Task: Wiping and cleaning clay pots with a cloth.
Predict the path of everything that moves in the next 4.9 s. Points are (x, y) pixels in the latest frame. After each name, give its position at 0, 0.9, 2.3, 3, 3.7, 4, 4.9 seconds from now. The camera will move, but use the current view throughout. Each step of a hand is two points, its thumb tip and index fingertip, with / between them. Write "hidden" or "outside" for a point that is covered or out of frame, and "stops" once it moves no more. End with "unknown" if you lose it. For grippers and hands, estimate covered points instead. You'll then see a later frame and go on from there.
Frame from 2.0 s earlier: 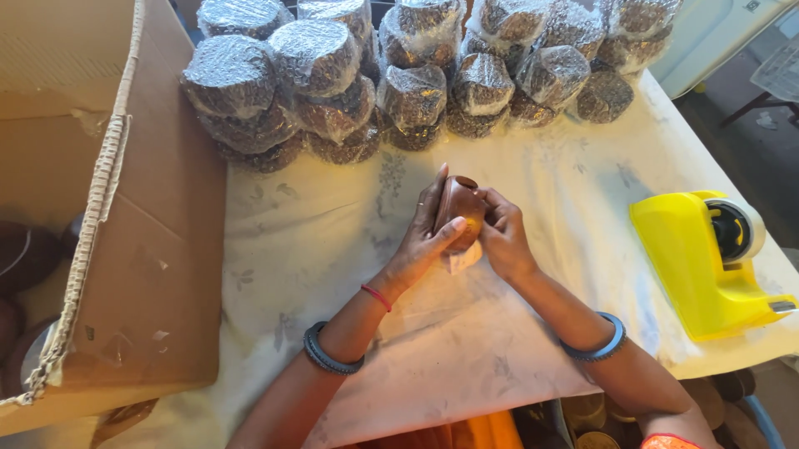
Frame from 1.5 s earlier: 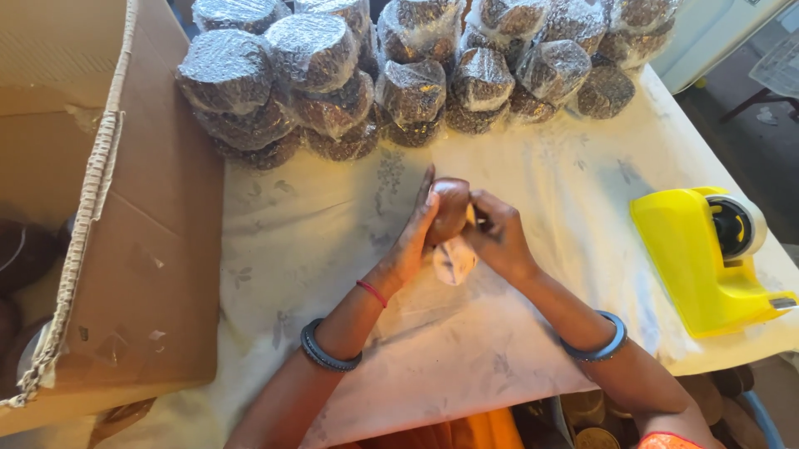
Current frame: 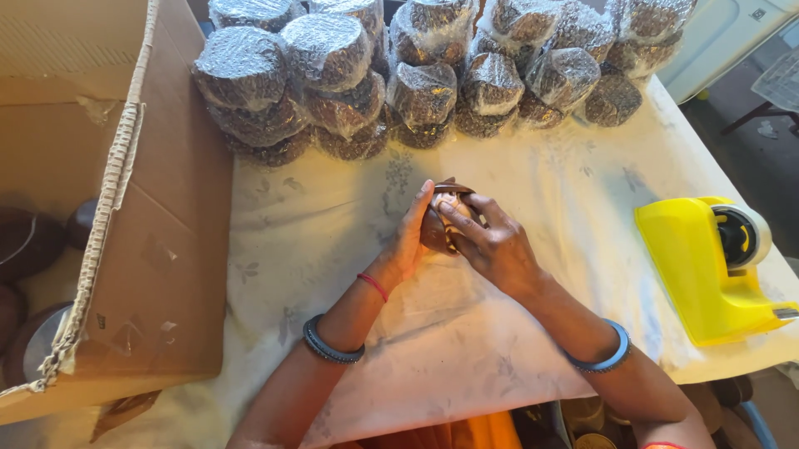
pale pink cloth: (449, 208) (465, 220) (472, 225) (464, 225) (481, 221) (466, 225) (458, 203)
left hand: (427, 184)/(462, 193) (429, 188)/(460, 193) (443, 199)/(442, 175) (438, 195)/(452, 179) (455, 205)/(448, 170) (438, 195)/(440, 170) (420, 183)/(449, 199)
right hand: (461, 240)/(444, 206) (461, 236)/(463, 202) (459, 230)/(460, 201) (460, 229)/(458, 208) (470, 225)/(463, 198) stops

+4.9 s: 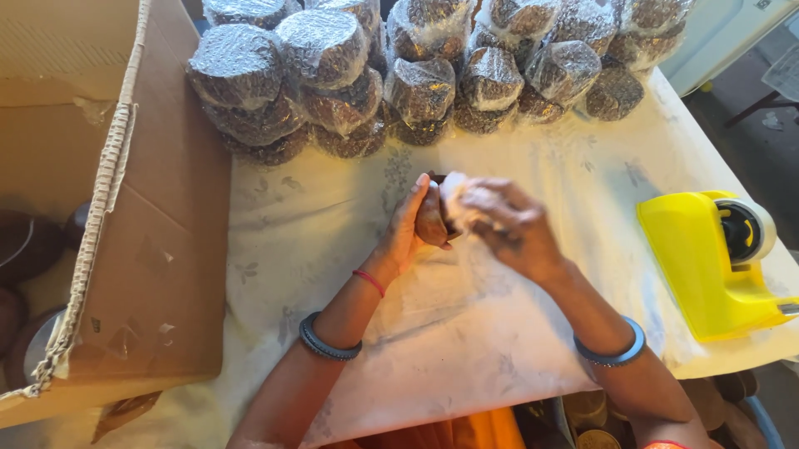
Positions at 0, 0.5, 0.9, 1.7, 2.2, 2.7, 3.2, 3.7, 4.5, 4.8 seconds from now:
small brown clay pot: (436, 212) (466, 227) (465, 228) (446, 203) (443, 201) (438, 200) (467, 218) (457, 218) (456, 209) (457, 209)
pale pink cloth: (458, 200) (476, 191) (484, 191) (475, 194) (452, 233) (473, 214) (481, 199) (480, 197) (482, 184) (489, 184)
left hand: (420, 180)/(450, 196) (476, 227)/(465, 184) (461, 210)/(475, 214) (433, 186)/(453, 183) (441, 191)/(449, 178) (419, 180)/(445, 183) (466, 213)/(466, 181) (453, 210)/(463, 182) (438, 188)/(464, 186) (446, 192)/(465, 185)
right hand: (472, 223)/(465, 200) (470, 207)/(477, 182) (483, 206)/(491, 180) (487, 232)/(466, 208) (466, 244)/(447, 224) (476, 234)/(466, 203) (482, 215)/(482, 182) (479, 208)/(483, 191) (476, 216)/(458, 199) (475, 223)/(463, 200)

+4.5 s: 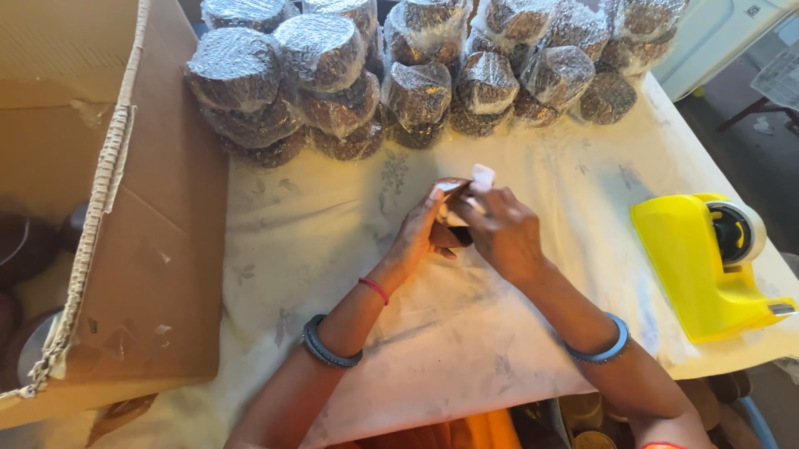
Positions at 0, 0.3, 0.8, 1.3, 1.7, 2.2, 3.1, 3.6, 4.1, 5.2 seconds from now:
small brown clay pot: (452, 212) (453, 212) (455, 210) (444, 206) (455, 230) (449, 209) (433, 199) (440, 207) (449, 211) (453, 212)
pale pink cloth: (477, 187) (484, 187) (475, 262) (478, 199) (474, 183) (483, 185) (475, 220) (471, 224) (483, 186) (473, 249)
left hand: (434, 191)/(459, 189) (442, 195)/(461, 188) (457, 215)/(448, 174) (413, 179)/(455, 183) (436, 196)/(466, 205) (435, 192)/(454, 187) (406, 183)/(434, 173) (432, 193)/(449, 180) (448, 199)/(453, 179) (447, 202)/(447, 170)
right hand: (472, 218)/(453, 202) (471, 225)/(458, 203) (463, 257)/(446, 247) (473, 199)/(472, 189) (488, 214)/(483, 182) (472, 228)/(456, 210) (472, 202)/(470, 194) (464, 214)/(467, 206) (468, 218)/(463, 203) (462, 236)/(452, 221)

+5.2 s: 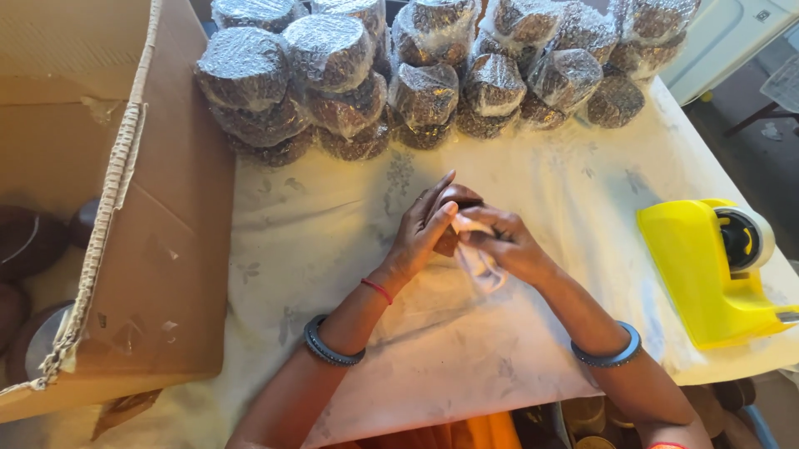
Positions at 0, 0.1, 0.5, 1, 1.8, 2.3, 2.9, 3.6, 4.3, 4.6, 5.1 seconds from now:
small brown clay pot: (456, 215) (456, 218) (448, 215) (456, 215) (451, 195) (456, 211) (454, 225) (473, 233) (474, 231) (457, 238) (470, 226)
pale pink cloth: (476, 252) (472, 266) (496, 203) (487, 202) (505, 199) (474, 196) (458, 204) (474, 196) (486, 191) (463, 207) (491, 207)
left hand: (451, 204)/(451, 172) (444, 200)/(453, 174) (429, 192)/(448, 191) (450, 201)/(443, 179) (441, 201)/(446, 205) (471, 244)/(472, 237) (466, 255)/(469, 250) (471, 259)/(477, 253) (492, 259)/(487, 217) (478, 261)/(476, 225) (489, 258)/(489, 233)
right hand: (464, 239)/(455, 223) (457, 256)/(455, 252) (496, 201)/(496, 180) (484, 211)/(492, 185) (508, 197)/(508, 192) (477, 198)/(472, 183) (458, 236)/(447, 212) (467, 223)/(463, 204) (486, 206)/(478, 188) (457, 236)/(450, 218) (483, 204)/(469, 181)

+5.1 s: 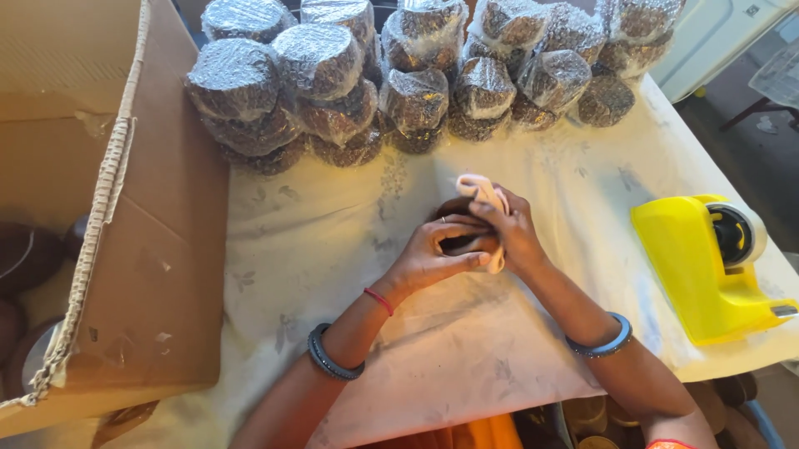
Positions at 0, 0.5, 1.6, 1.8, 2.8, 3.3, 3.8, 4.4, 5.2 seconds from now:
small brown clay pot: (467, 228) (475, 216) (461, 229) (455, 238) (467, 233) (442, 227) (449, 207) (449, 229) (445, 221)
pale pink cloth: (487, 210) (507, 193) (470, 192) (466, 201) (489, 217) (476, 225) (484, 224) (468, 200) (448, 232)
left hand: (486, 260)/(486, 235) (482, 252)/(490, 238) (466, 261)/(469, 247) (472, 261)/(473, 245) (476, 269)/(482, 235) (455, 230)/(442, 212) (449, 210)/(423, 171) (427, 195)/(467, 207) (424, 199)/(460, 205)
right hand: (478, 206)/(465, 184) (529, 172)/(503, 161) (467, 221)/(458, 193) (461, 230)/(453, 208) (481, 197)/(457, 186) (465, 226)/(465, 199) (483, 210)/(479, 189) (462, 227)/(468, 203) (465, 246)/(442, 227)

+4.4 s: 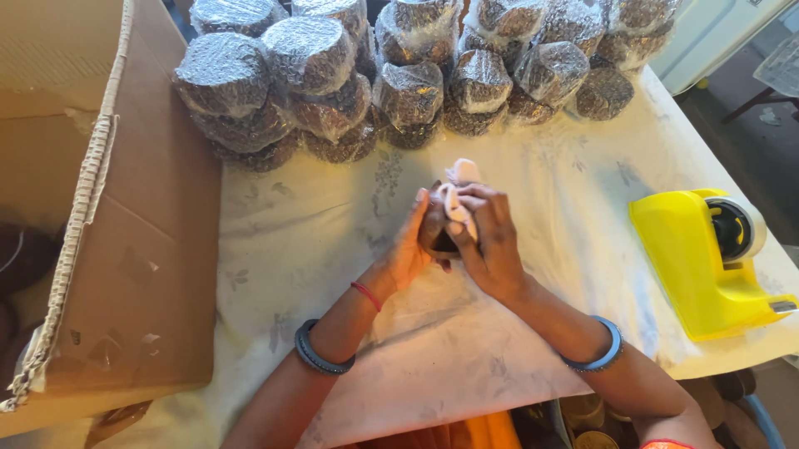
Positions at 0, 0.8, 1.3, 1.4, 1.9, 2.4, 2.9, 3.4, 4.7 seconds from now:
small brown clay pot: (442, 227) (438, 219) (441, 221) (439, 221) (436, 216) (444, 232) (437, 218) (446, 229) (425, 206)
pale pink cloth: (459, 197) (440, 230) (453, 219) (452, 219) (450, 255) (456, 196) (464, 209) (470, 192) (452, 218)
left hand: (418, 193)/(460, 204) (416, 197)/(453, 202) (425, 197)/(430, 168) (421, 194)/(443, 181) (417, 194)/(445, 192) (436, 207)/(459, 225) (437, 211)/(432, 178) (434, 203)/(440, 181) (416, 195)/(414, 164)
right hand: (454, 225)/(459, 201) (457, 245)/(434, 225) (462, 237)/(441, 209) (461, 236)/(439, 205) (437, 252)/(430, 241) (458, 224)/(457, 189) (467, 213)/(469, 201) (469, 210)/(475, 186) (450, 219)/(453, 205)

